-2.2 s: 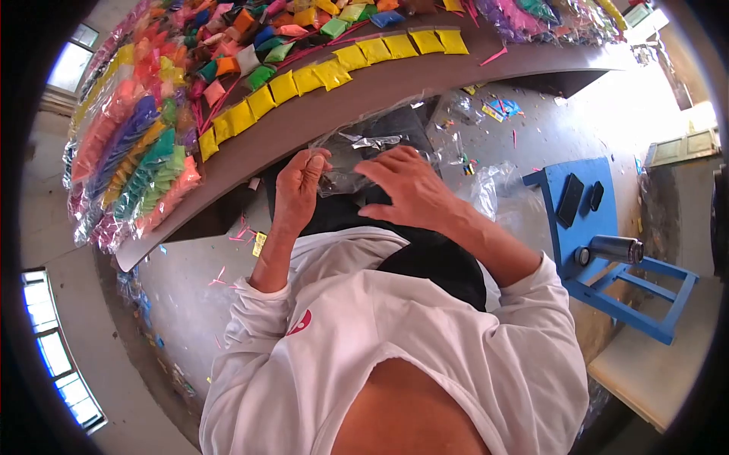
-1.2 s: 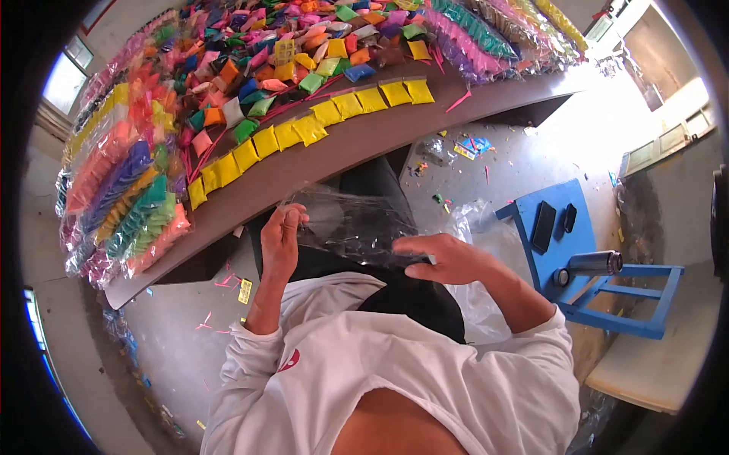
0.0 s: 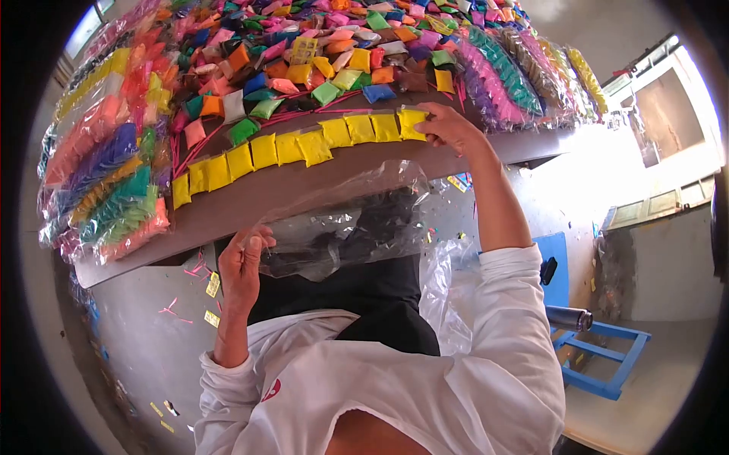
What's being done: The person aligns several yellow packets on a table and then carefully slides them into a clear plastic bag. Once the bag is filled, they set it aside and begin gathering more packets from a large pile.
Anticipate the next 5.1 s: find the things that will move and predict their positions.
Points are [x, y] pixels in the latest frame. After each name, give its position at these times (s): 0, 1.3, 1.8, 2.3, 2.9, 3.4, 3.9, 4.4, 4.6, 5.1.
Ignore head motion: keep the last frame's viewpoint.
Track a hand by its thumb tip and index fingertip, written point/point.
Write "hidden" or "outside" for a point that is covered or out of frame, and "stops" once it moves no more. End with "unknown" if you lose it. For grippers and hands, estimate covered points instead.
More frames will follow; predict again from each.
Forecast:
clear plastic bag: [342, 222] [319, 198] [316, 180] [323, 185] [322, 194] [309, 185] [303, 195] [319, 184] stops
yellow packet: [415, 122] [312, 181] [294, 209] [282, 213] [269, 221] [258, 218] stops
yellow packet: [409, 129] [297, 200] [283, 225] [274, 222] [257, 229] stops
yellow packet: [385, 127] [385, 127] [385, 127] [385, 127] [385, 127] [385, 127] [385, 126] [384, 125] [392, 124] [368, 124]
left hand: [257, 238]/[263, 221] [249, 213]/[260, 207] [245, 210]/[258, 206] [245, 207]/[260, 208] [235, 206]/[251, 205] [239, 206]/[246, 201] stops
right hand: [415, 127]/[416, 110] [302, 196]/[330, 163] [288, 217]/[305, 195] [273, 229]/[286, 201] [272, 240]/[267, 202] [262, 227]/[260, 209] [333, 165]/[329, 150] [377, 133]/[393, 107] [384, 134]/[403, 114] [358, 132]/[366, 118]

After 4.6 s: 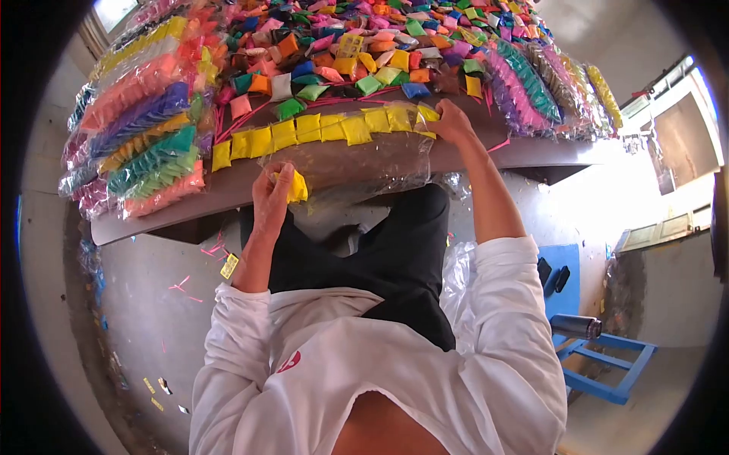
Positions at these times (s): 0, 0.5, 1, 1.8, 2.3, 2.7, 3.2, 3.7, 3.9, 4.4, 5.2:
yellow packet: [426, 118] [406, 115] [407, 119] [331, 156] [319, 176] stops
yellow packet: [399, 118] [399, 118] [401, 127] [322, 164] [307, 180] [304, 181] [308, 183] [308, 181] stops
yellow packet: [376, 119] [376, 119] [376, 119] [376, 119] [376, 119] [376, 119] [376, 119] [377, 120] [384, 121] [359, 126] [449, 69]
yellow packet: [355, 131] [355, 131] [355, 131] [355, 131] [355, 131] [355, 131] [355, 131] [355, 131] [355, 131] [355, 131] [448, 77]
right hand: [419, 126]/[436, 111] [397, 120]/[403, 110] [398, 123]/[407, 103] [319, 170]/[334, 147] [317, 194]/[326, 177] [316, 191]/[320, 171] [415, 75]/[415, 71] [376, 125]/[374, 105] [381, 124]/[382, 105] [363, 132]/[357, 117] [444, 72]/[454, 59]

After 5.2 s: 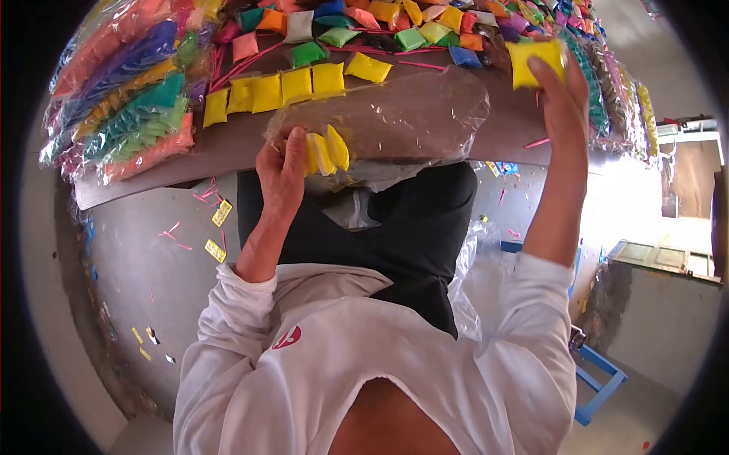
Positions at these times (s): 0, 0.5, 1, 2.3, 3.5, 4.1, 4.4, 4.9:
clear plastic bag: [390, 125] [396, 103] [391, 97] [380, 105] [369, 103] [374, 106] [382, 102] [388, 96]
yellow packet: [318, 154] [329, 132] [326, 131] [326, 135] stops
yellow packet: [310, 157] [320, 137] [318, 136] [319, 140] stops
yellow packet: [337, 148] [353, 126] [349, 121] [345, 121] [341, 120] [342, 120] [346, 122] [348, 123]
yellow packet: [327, 152] [340, 130] stops
yellow packet: [538, 60] [392, 99] [375, 117] [380, 125] stops
yellow packet: [532, 68] [381, 105] [359, 109] [343, 110] [335, 107] [339, 107] [348, 110] [359, 111]
yellow packet: [368, 68] [368, 68] [368, 68] [365, 52] [337, 77] [332, 85] outside [410, 111]
yellow packet: [328, 80] [328, 80] [328, 80] [328, 80] [328, 80] [327, 91] [338, 12] [402, 115]
left hand: [297, 130]/[307, 130] [308, 108]/[318, 113] [309, 106]/[319, 110] [310, 117]/[317, 116] stops
right hand: [528, 60]/[538, 45] [376, 119]/[399, 96] [370, 129]/[387, 121] [369, 56]/[372, 45] [329, 82]/[348, 66] [323, 91]/[337, 66] outside [397, 118]/[420, 104]

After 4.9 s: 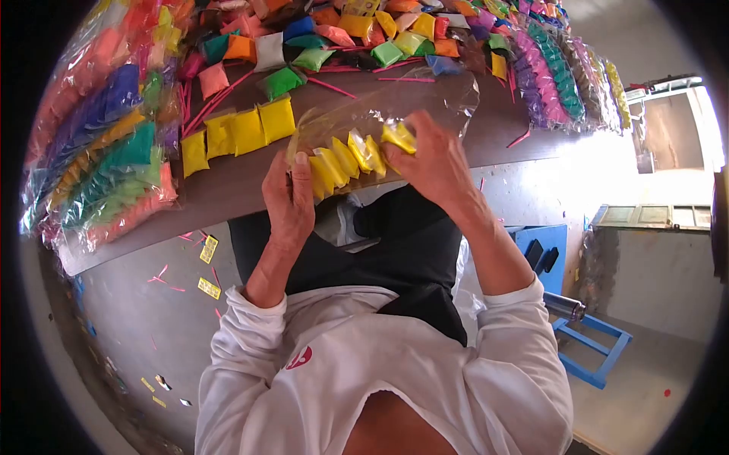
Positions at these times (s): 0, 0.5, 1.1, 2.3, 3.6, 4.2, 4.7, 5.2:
clear plastic bag: [382, 125] [381, 128] [378, 131] [370, 142] [354, 145] [376, 136] [378, 134] [383, 133]
yellow packet: [402, 135] [397, 147] [395, 146] [385, 149] [371, 154] [385, 147] [398, 143] [401, 145]
yellow packet: [395, 141] [386, 148] [383, 143] [381, 152] [373, 154] [379, 150] [387, 149] [388, 147]
yellow packet: [277, 119] [277, 119] [277, 119] [277, 119] [249, 130] [303, 85] [447, 111] [420, 136]
yellow packet: [247, 131] [247, 131] [247, 131] [247, 131] [247, 131] [305, 96] [436, 120] [412, 139]
right hand: [392, 145]/[412, 127] [400, 165]/[382, 119] [397, 173]/[388, 123] [284, 93]/[283, 78] [246, 140]/[248, 112] [294, 88]/[292, 67] [451, 110]/[458, 92] [424, 138]/[421, 111]

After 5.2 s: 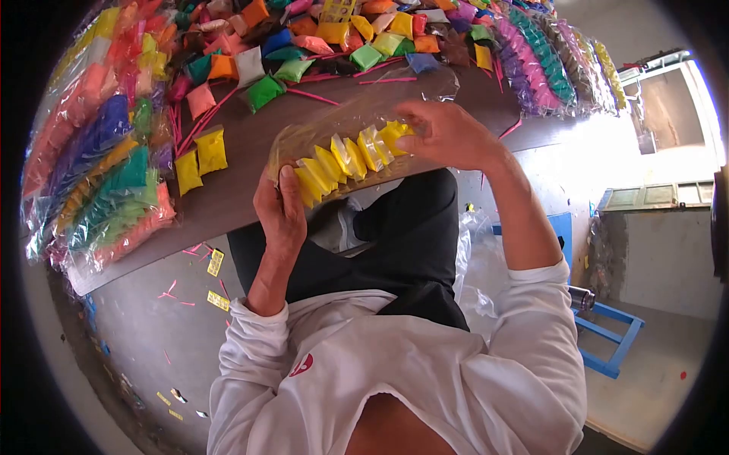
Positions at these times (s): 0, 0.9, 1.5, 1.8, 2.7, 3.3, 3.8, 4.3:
clear plastic bag: [362, 136] [361, 136] [342, 150] [323, 169] [325, 168] [358, 132] stops
yellow packet: [211, 150] [211, 150] [211, 150] [211, 153] [183, 158] [452, 103] [427, 117] [425, 125]
yellow packet: [188, 172] [188, 172] [188, 172] [188, 172] [189, 170] [436, 113] [417, 123] [414, 129]
right hand: [404, 138]/[400, 110] [403, 107]/[402, 108] [215, 135]/[220, 115] [209, 159]/[213, 133] [187, 170]/[187, 144] [454, 113]/[457, 84] [423, 129]/[435, 117] [424, 118]/[437, 117]

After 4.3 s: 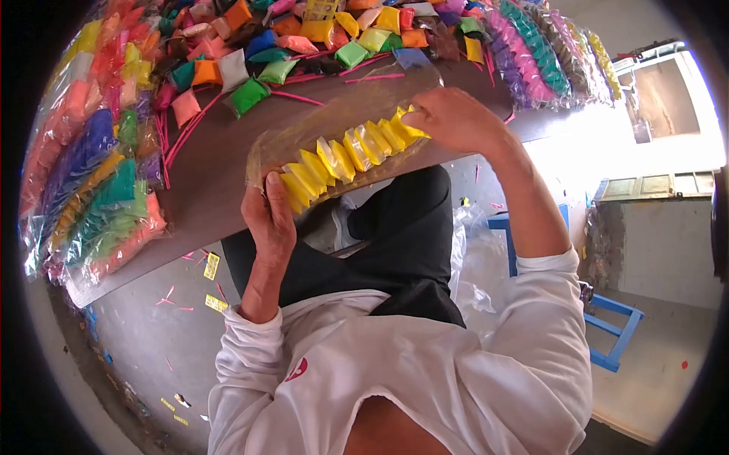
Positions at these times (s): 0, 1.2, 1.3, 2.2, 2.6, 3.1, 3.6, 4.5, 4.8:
clear plastic bag: [344, 134] [341, 139] [340, 138] [315, 144] [330, 144] [331, 144] [329, 146] [328, 139] [325, 141]
left hand: [273, 175]/[281, 167] [273, 173]/[282, 170] [270, 171]/[284, 169] [209, 135]/[223, 147] [261, 133]/[250, 128] [272, 142]/[268, 135] [271, 139]/[265, 135] unknown
right hand: [413, 116]/[426, 114] [358, 182]/[339, 126] [358, 196]/[332, 133] [273, 157]/[269, 143] [282, 153]/[276, 144] [358, 83]/[359, 81] [355, 134]/[352, 123] [386, 174]/[374, 116] [381, 179]/[370, 118]

